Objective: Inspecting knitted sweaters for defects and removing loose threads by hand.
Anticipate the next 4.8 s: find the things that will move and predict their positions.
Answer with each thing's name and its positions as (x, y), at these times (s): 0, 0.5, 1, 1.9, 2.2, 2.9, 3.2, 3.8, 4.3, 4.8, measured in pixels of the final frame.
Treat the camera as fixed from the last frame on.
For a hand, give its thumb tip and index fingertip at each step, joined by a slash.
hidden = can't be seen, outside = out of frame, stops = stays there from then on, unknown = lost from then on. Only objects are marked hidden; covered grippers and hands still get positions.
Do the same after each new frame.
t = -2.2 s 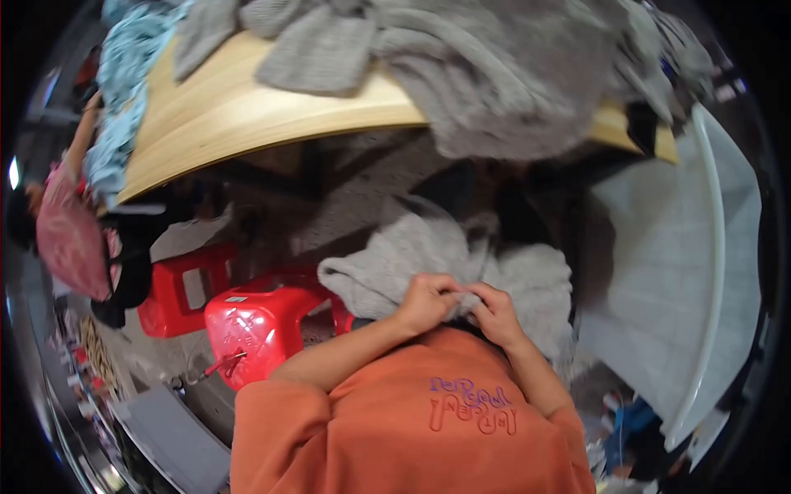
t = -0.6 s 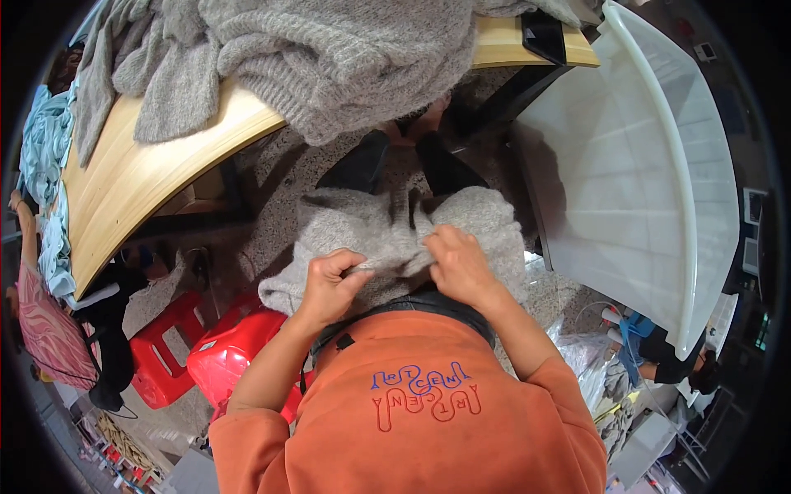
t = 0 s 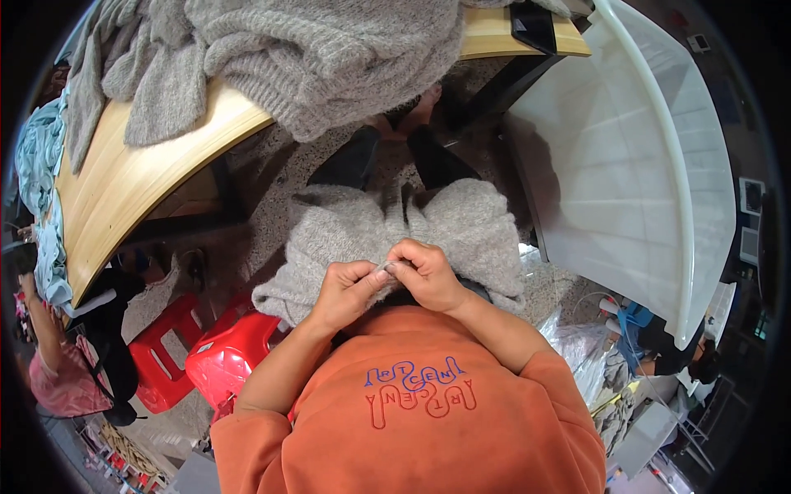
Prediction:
grey knitted sweater: (393, 241) (398, 237) (408, 239) (408, 236) (412, 236) (399, 243) (399, 241) stops
left hand: (385, 277)/(385, 288) (354, 255)/(355, 256) (313, 245)/(327, 240) (334, 265)/(342, 253) (347, 271)/(353, 259) (401, 279)/(402, 280) (397, 278)/(400, 277) (391, 281)/(395, 275) (386, 270)/(384, 271) (390, 277)/(389, 275)
right hand: (391, 272)/(394, 266) (437, 262)/(438, 245) (450, 284)/(453, 242) (479, 257)/(491, 244) (478, 264)/(488, 255) (428, 294)/(422, 287) (421, 296)/(413, 290) (420, 287)/(406, 281) (408, 279)/(403, 270) (415, 271)/(410, 257)

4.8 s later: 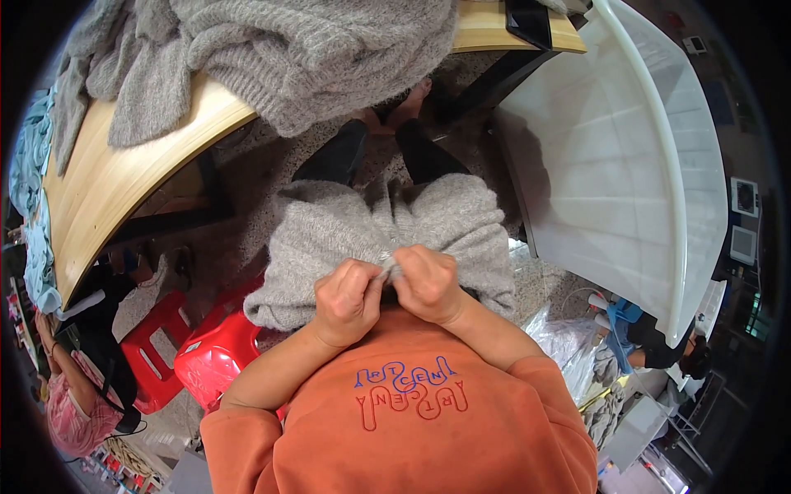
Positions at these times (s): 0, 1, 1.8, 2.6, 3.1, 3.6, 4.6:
left hand: (377, 275)/(376, 274) (371, 276)/(375, 269) (378, 282)/(376, 284) (354, 259)/(361, 254) (327, 239)/(333, 233) (390, 265)/(393, 274) (371, 275)/(375, 269)
right hand: (403, 269)/(398, 256) (450, 251)/(442, 232) (398, 282)/(400, 277) (468, 252)/(470, 236) (457, 263)/(459, 248) (405, 291)/(398, 281) (392, 277)/(384, 264)

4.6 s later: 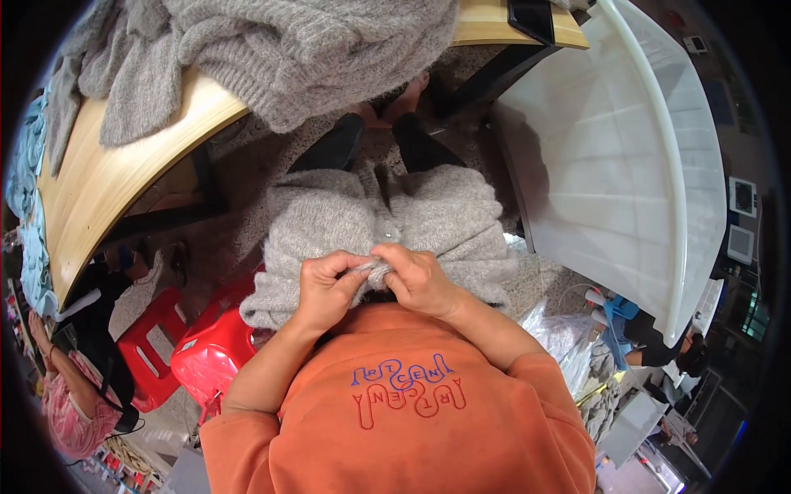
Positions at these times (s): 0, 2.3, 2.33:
left hand: (366, 273)/(371, 267) (705, 211)/(714, 123) (675, 192)/(685, 112)
right hand: (388, 275)/(379, 262) (420, 288)/(419, 279) (423, 289)/(423, 279)

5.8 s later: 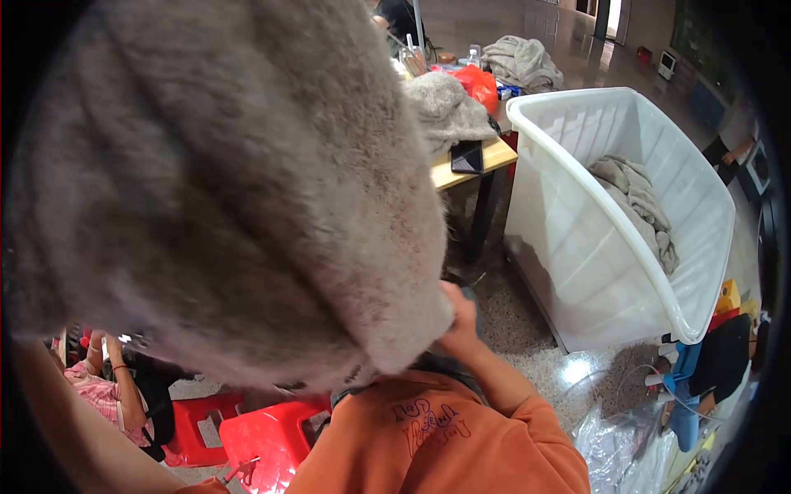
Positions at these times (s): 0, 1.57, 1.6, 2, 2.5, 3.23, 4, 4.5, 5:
grey knitted sweater: (247, 198) (377, 328) (377, 328) (385, 337) (396, 337) (395, 334) (382, 321) stops
left hand: outside (349, 349)/(347, 350) (344, 342)/(343, 341) (402, 314)/(398, 311) (410, 307)/(412, 296) (388, 313)/(381, 304) (420, 333)/(423, 326) (413, 332)/(415, 330) (411, 332)/(414, 331)
right hand: (417, 323)/(430, 284) (437, 341)/(440, 338) (431, 348)/(436, 344) (425, 350)/(425, 343) (427, 350)/(421, 343) (428, 363)/(419, 346) (433, 341)/(421, 332) (419, 340)/(424, 324) (426, 330)/(428, 319)

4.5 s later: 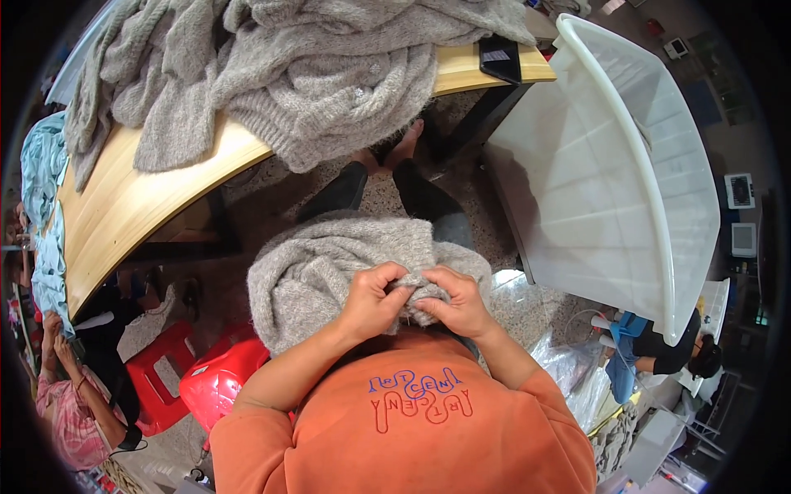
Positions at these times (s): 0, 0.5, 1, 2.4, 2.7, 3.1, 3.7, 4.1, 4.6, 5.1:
grey knitted sweater: (361, 272) (364, 269) (366, 268) (388, 305) (384, 304) (397, 308) (391, 306) (369, 296) (352, 286) (335, 279)
left hand: (408, 289)/(411, 285) (406, 289)/(411, 288) (413, 289)/(410, 295) (405, 311)/(397, 325) (395, 308)/(386, 322) (392, 311)/(386, 321) (400, 323)/(398, 330) (399, 319)/(400, 328) (393, 311)/(395, 315) (409, 292)/(409, 300)
right hand: (419, 302)/(425, 282) (429, 291)/(435, 279) (425, 310)/(423, 302) (421, 338)/(411, 334) (413, 346)/(404, 342) (411, 344)/(402, 343) (411, 348)/(403, 344) (415, 349)/(410, 348) (407, 332)/(401, 331) (419, 318)/(413, 316)

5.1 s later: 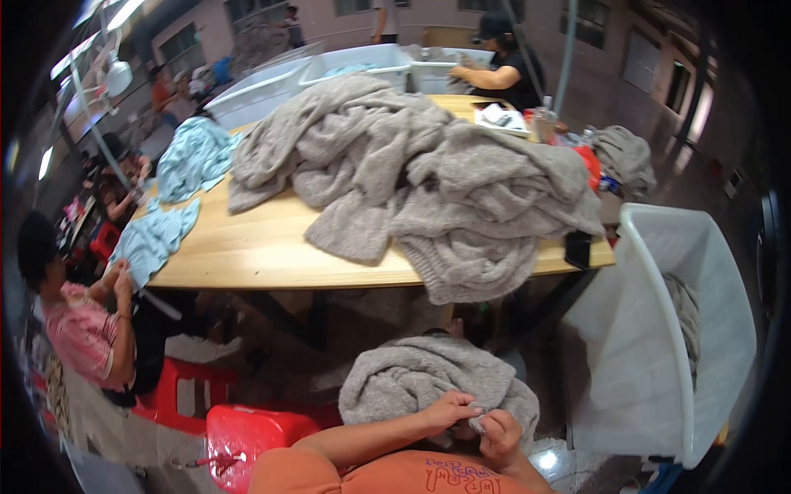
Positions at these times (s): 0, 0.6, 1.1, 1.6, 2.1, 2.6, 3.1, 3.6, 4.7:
grey knitted sweater: (433, 383) (427, 377) (428, 378) (439, 375) (460, 383) (458, 382) (438, 376) stops
left hand: (481, 408)/(479, 415) (478, 399)/(485, 393) (476, 398)/(485, 389) (471, 388)/(475, 377) (466, 386)/(465, 379) (468, 388)/(467, 382) (451, 409)/(444, 401) (477, 412)/(475, 406) (483, 414)/(483, 406)
right hand: (483, 427)/(481, 421) (495, 404)/(493, 395) (492, 405)/(488, 395) (490, 394)/(492, 380) (503, 406)/(507, 397) (498, 418)/(504, 399) (543, 412)/(541, 391) (494, 416)/(492, 410) (494, 417)/(492, 412)

